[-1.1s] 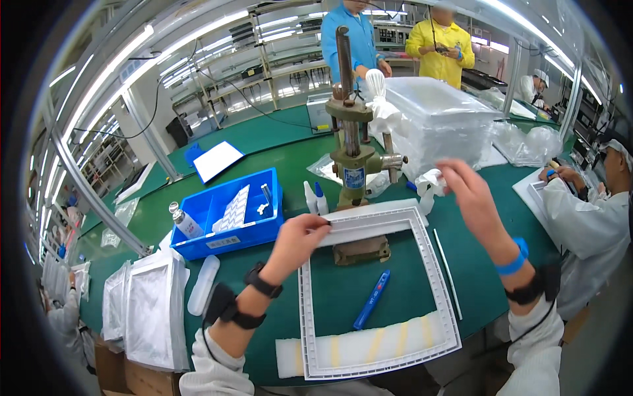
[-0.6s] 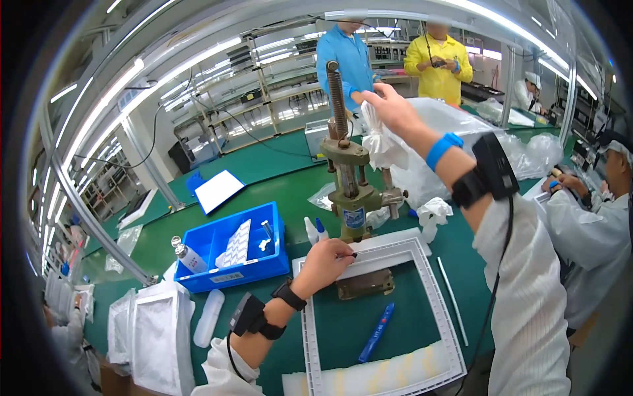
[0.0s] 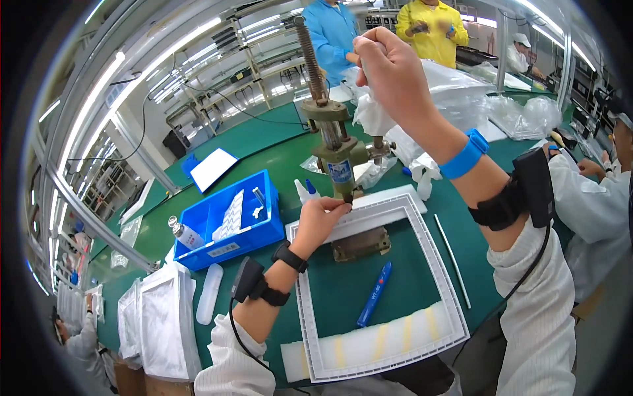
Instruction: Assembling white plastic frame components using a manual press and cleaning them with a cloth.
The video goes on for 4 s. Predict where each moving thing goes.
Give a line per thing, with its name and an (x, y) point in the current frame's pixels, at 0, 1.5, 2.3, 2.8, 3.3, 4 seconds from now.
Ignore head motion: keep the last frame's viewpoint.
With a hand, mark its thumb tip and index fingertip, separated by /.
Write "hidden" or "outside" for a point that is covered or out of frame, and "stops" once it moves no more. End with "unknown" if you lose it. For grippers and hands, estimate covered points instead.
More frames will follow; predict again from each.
cloth-wrapped press lever: (367, 99) (388, 141) (387, 158) (387, 153) stops
right hand: (358, 42)/(355, 54) (393, 90)/(388, 99) (405, 125)/(400, 132) (399, 113)/(394, 120) (383, 107)/(384, 114) (386, 112)/(389, 119)

